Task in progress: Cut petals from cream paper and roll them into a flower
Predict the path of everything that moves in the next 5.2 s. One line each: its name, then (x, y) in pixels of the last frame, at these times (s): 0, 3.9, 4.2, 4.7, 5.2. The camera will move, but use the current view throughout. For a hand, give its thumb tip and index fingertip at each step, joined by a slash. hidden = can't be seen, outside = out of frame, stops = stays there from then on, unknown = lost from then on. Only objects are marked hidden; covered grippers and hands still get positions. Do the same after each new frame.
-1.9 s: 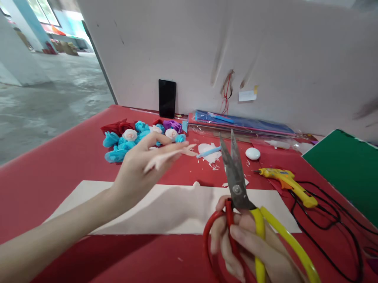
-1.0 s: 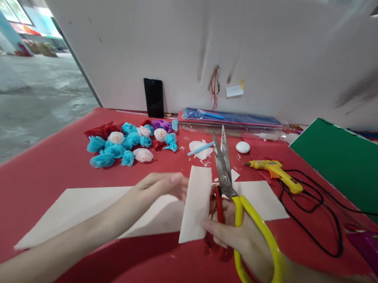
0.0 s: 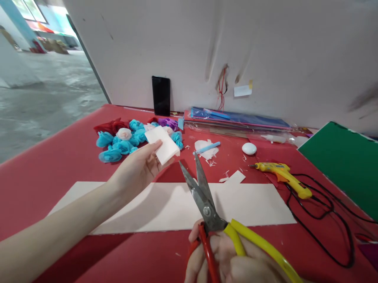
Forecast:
scissors with red and yellow handles: (214, 223) (217, 232) (217, 231) (224, 221) (215, 201)
wide folded cream paper piece: (162, 145) (176, 174) (178, 176) (184, 195) (177, 182)
left hand: (166, 142)/(165, 137) (188, 195)/(188, 192) (190, 198)/(190, 195) (199, 218)/(204, 214) (194, 206)/(199, 203)
right hand: (207, 232)/(190, 273) (200, 254)/(191, 260) (202, 254)/(192, 260) (214, 230)/(198, 244) (220, 202)/(213, 205)

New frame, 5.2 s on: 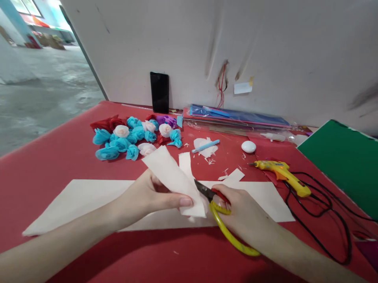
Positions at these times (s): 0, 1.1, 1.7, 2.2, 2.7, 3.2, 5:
scissors with red and yellow handles: (214, 199) (200, 207) stops
wide folded cream paper piece: (175, 180) (196, 196) (195, 195) (194, 172) (211, 143) (230, 129) hidden
narrow cream paper strip: (185, 165) (242, 150) (234, 168) (232, 165) (227, 162) (240, 154) (237, 196)
left hand: (192, 205)/(198, 202) (211, 217)/(204, 234) (212, 216)/(204, 231) (213, 189)/(214, 186) (222, 156)/(227, 156) (237, 143)/(242, 145) unknown
right hand: (219, 200)/(212, 203) (259, 173)/(234, 151) (244, 172)/(231, 170) (246, 175)/(227, 164) (245, 176)/(232, 169) (236, 180)/(232, 175) (240, 199)/(237, 205)

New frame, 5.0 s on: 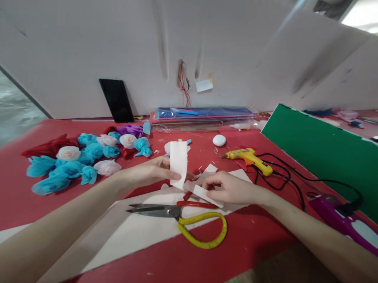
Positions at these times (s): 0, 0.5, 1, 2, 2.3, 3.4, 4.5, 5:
wide folded cream paper piece: hidden (146, 164) (134, 171) (110, 184) (111, 185) (107, 185) hidden (92, 191)
narrow cream paper strip: (203, 193) (200, 192) (188, 213) (138, 194) (138, 195) (141, 200) (146, 190) (146, 187)
right hand: (209, 194)/(207, 201) (207, 194)/(210, 200) (185, 211)/(189, 220) (150, 198)/(146, 207) (150, 198)/(147, 208) (147, 199)/(145, 209) (150, 192)/(151, 200) (150, 191)/(151, 198)

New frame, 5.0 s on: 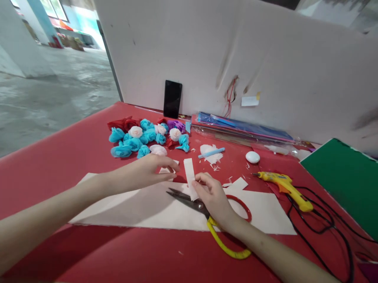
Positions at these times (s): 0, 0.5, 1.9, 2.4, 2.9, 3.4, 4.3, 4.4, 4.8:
narrow cream paper strip: (191, 178) (190, 184) (183, 188) (188, 187) (184, 180) (185, 182) (191, 196) (191, 199) (191, 200)
left hand: (177, 177)/(179, 177) (193, 183)/(192, 173) (187, 198)/(195, 179) (188, 181)/(180, 198) (189, 176)/(178, 192) (188, 178)/(182, 194) (194, 194)/(194, 211) (195, 195)/(195, 213) (197, 198)/(195, 215)
right hand: (193, 183)/(193, 189) (191, 189)/(193, 199) (184, 198)/(188, 208) (189, 191)/(186, 204) (180, 207)/(180, 221) (179, 210)/(187, 228) (171, 237)/(183, 257) (170, 242)/(191, 265) (171, 244)/(207, 250)

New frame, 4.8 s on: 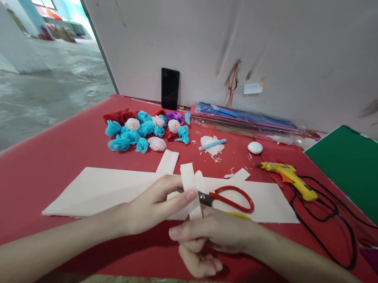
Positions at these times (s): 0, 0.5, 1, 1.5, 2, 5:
narrow cream paper strip: (191, 192) (193, 189) (179, 181) (179, 176) (196, 182) (183, 183)
left hand: (197, 189)/(196, 207) (197, 192)/(199, 214) (183, 178)/(184, 204) (180, 172)/(174, 194) (180, 168)/(179, 193) (182, 168)/(169, 196)
right hand: (171, 236)/(209, 241) (173, 236)/(205, 243) (187, 193)/(179, 204) (199, 175)/(202, 189) (206, 172)/(214, 179) unknown

